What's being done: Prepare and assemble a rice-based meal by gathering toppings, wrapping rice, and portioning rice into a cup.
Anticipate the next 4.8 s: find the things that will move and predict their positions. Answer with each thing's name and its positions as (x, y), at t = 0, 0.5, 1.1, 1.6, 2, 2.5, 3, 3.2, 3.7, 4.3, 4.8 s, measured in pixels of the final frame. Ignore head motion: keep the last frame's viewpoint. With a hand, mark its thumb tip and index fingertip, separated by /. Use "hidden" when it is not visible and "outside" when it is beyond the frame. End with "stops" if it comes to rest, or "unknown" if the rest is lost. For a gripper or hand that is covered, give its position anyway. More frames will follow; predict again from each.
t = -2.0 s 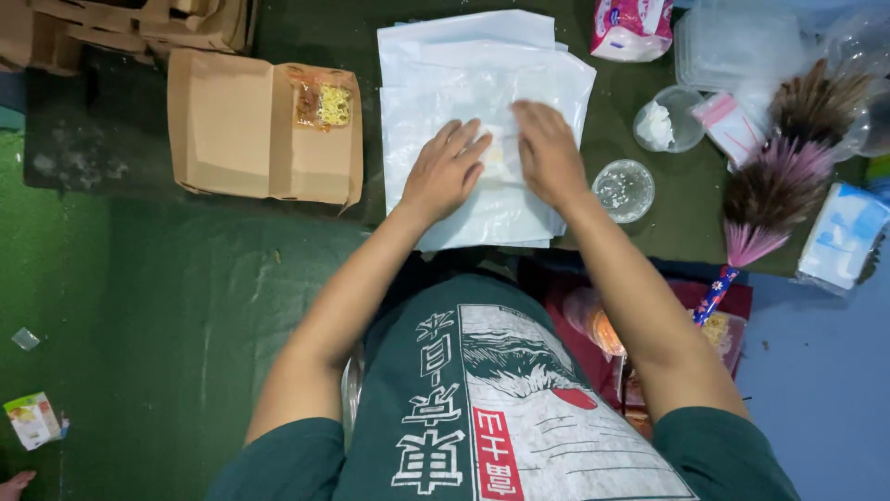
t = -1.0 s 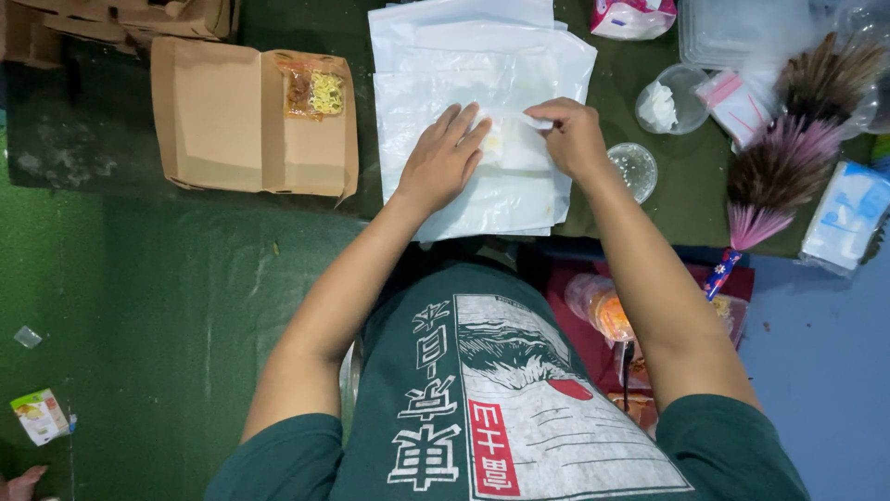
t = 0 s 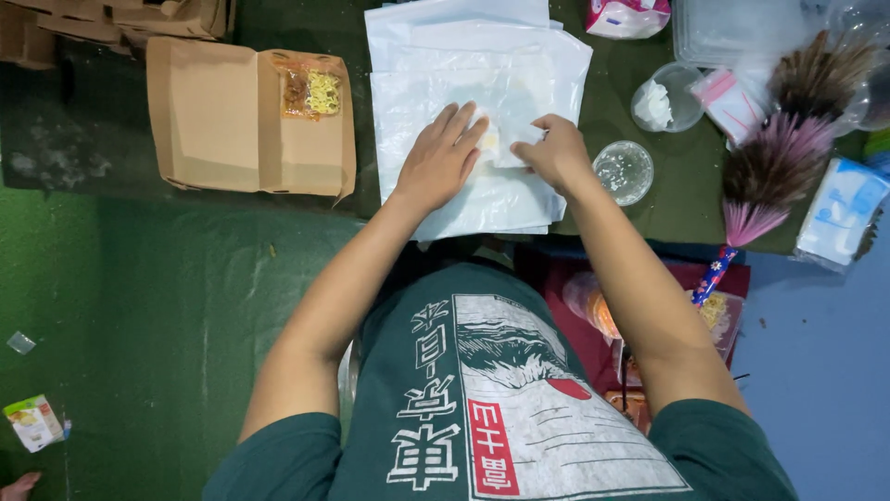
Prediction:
white paper-wrapped rice packet: (494, 142) (479, 137) (474, 134) (476, 142) (465, 138) (477, 150) (473, 152) (477, 140) (473, 134) (468, 88) (472, 140)
left hand: (477, 152)/(487, 121) (475, 153)/(483, 125) (486, 123)/(475, 114) (470, 113)/(464, 117) (471, 114)/(467, 102) (459, 169)/(480, 140) (464, 171)/(478, 137) (462, 164)/(474, 134) (464, 151)/(473, 118) (472, 107)/(463, 74) (476, 140)/(472, 125)
right hand: (512, 149)/(523, 134) (494, 132)/(496, 127) (481, 148)/(481, 129) (468, 163)/(484, 126) (473, 165)/(472, 134) (478, 174)/(482, 142) (484, 171)/(489, 134) (477, 166)/(492, 126) (474, 167)/(504, 125) (475, 165)/(486, 138) (481, 147)/(484, 127)

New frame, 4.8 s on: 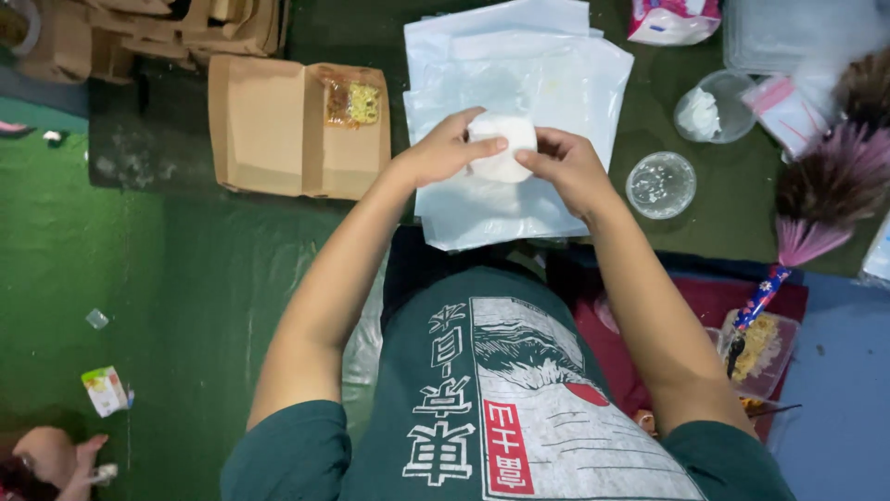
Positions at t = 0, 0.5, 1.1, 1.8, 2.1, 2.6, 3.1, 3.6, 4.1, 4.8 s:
white paper-wrapped rice packet: (502, 147) (483, 182) (322, 135) (345, 161) (329, 153) (287, 152) (287, 152) (287, 152) hidden hidden
brown cardboard meal box: (300, 128) (300, 128) (300, 128) (300, 128) (300, 128) (301, 124) (288, 123) (306, 123) (313, 112) (326, 117)
left hand: (506, 148)/(503, 133) (480, 187)/(474, 158) (323, 148)/(315, 107) (342, 160)/(358, 147) (324, 139)/(333, 125) (209, 159)/(166, 117) (227, 177)/(199, 135) (287, 183)/(266, 146) (323, 193)/(318, 162) (357, 197)/(361, 156)
right hand: (511, 154)/(516, 134) (494, 187)/(494, 170) (405, 185)/(404, 161) (369, 192)/(382, 159) (362, 187)/(379, 155) (369, 179)/(387, 151) (372, 193)/(376, 154) (370, 204)/(365, 162) (364, 197)/(367, 162) (373, 201)/(375, 160)

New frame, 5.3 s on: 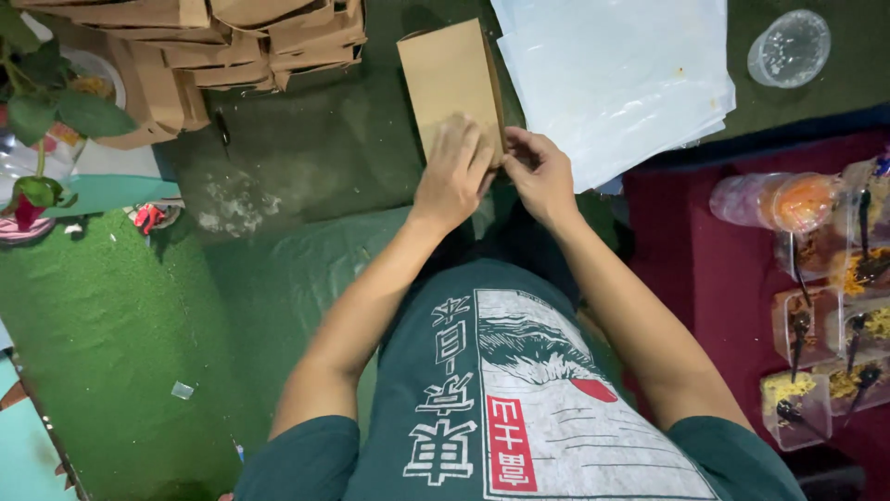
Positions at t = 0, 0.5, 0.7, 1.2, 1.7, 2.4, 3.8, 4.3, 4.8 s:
brown cardboard meal box: (452, 92) (457, 101) (451, 96) (431, 119) (391, 124) (405, 132) hidden hidden hidden
clear plastic cup: (790, 49) (790, 49) (790, 49) (790, 49) (790, 49) (790, 49) (792, 59) outside outside
left hand: (499, 169)/(492, 141) (515, 199)/(514, 173) (482, 150)/(466, 130) (430, 174)/(396, 128) (398, 179)/(366, 143) (587, 168)/(586, 133) (783, 103)/(849, 29) outside outside
right hand: (504, 159)/(508, 130) (514, 124)/(512, 100) (501, 135)/(510, 101) (468, 165)/(467, 129) (437, 186)/(437, 132) (605, 217)/(622, 192) (795, 335)/(858, 333) (763, 345)/(804, 348) (777, 385)/(823, 394)

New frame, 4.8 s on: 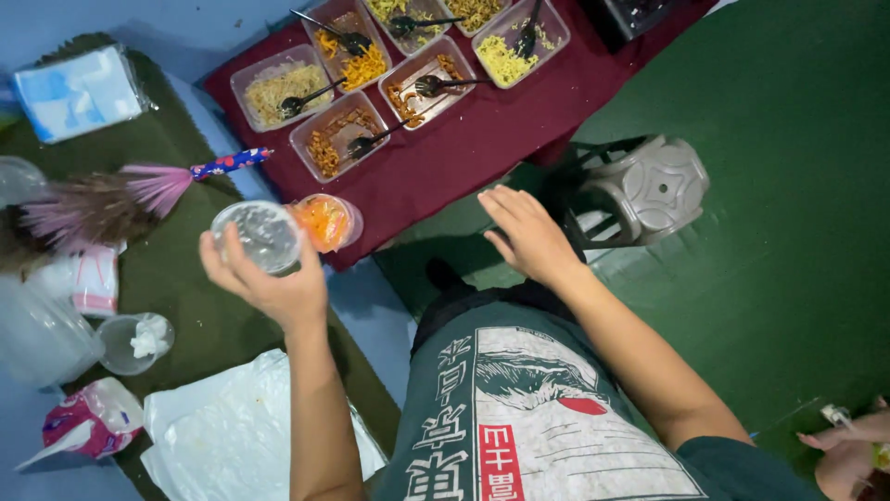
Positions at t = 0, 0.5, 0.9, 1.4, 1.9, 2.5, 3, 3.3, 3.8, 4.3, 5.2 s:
clear plastic cup: (259, 238) (453, 141) (610, 17) outside outside outside outside outside outside outside outside
left hand: (301, 227)/(231, 226) (478, 156)/(438, 115) (624, 45)/outside outside outside outside outside outside outside outside outside
right hand: (486, 235)/(479, 198) (578, 136)/(579, 88) (709, 16)/outside outside outside outside outside outside outside outside outside

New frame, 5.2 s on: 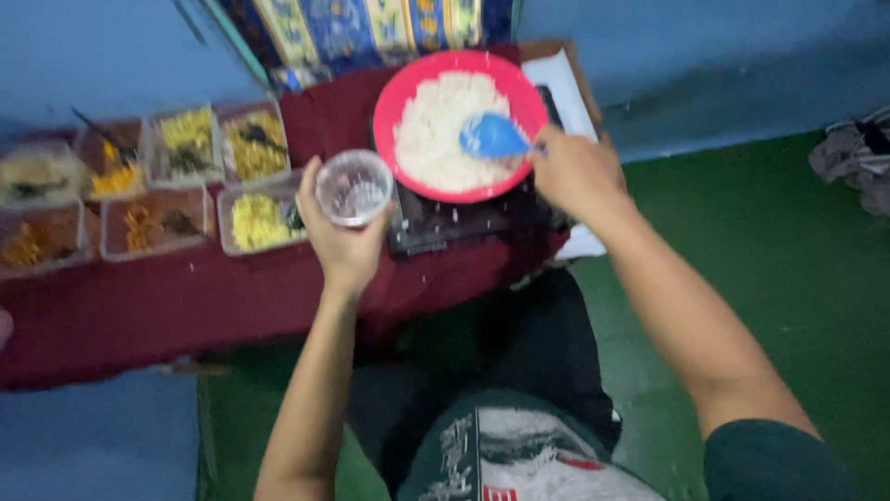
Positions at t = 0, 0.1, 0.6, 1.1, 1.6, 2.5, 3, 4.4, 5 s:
clear plastic cup: (353, 188) (354, 193) (349, 178) (381, 153) (383, 154) (402, 162) (396, 230) (418, 271) (426, 289)
blue rice paddle: (498, 138) (508, 132) (503, 126) (463, 136) (448, 150) (428, 140) (416, 213) (441, 260) (456, 286)
left hand: (394, 205)/(314, 160) (397, 211)/(308, 164) (386, 188)/(300, 155) (415, 167)/(334, 127) (417, 170)/(338, 126) (437, 188)/(338, 127) (434, 248)/(334, 198) (449, 294)/(388, 247) (442, 328)/(413, 257)
right hand: (534, 152)/(540, 150) (540, 148)/(546, 149) (531, 147)/(535, 149) (498, 160)/(494, 148) (475, 169)/(487, 182) (473, 166)/(457, 151) (477, 222)/(444, 221) (486, 259)/(472, 253) (505, 254)/(478, 259)

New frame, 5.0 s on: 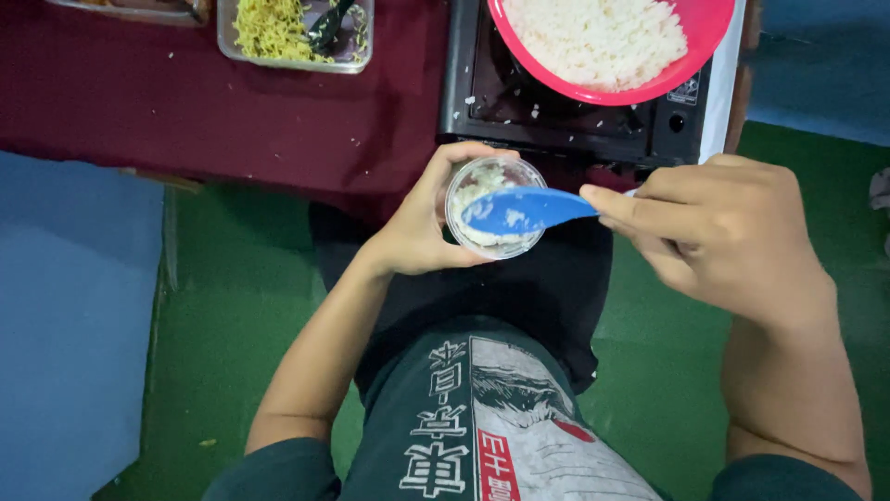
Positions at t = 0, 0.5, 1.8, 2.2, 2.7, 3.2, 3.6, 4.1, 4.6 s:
clear plastic cup: (496, 206) (497, 206) (461, 179) (449, 179) (469, 107) (491, 101) (491, 100) (475, 92) (494, 94)
blue rice paddle: (526, 210) (526, 196) (503, 172) (544, 121) outside (619, 4) (619, 8) outside (594, 4)
left hand: (500, 262)/(494, 157) (501, 259)/(493, 157) (434, 218)/(452, 126) (396, 170)/(449, 137) (420, 75)/(465, 52) (449, 68)/(483, 26) (447, 69)/(483, 33) (425, 61)/(475, 53) (448, 56)/(498, 56)
right hand: (619, 200)/(583, 193) (596, 223)/(580, 201) (571, 195)/(562, 181) (606, 177)/(608, 139) (664, 54)/(677, 33) (637, 72)/(648, 44) (647, 49)/(638, 45) (660, 60)/(666, 33) (621, 58)/(617, 40)

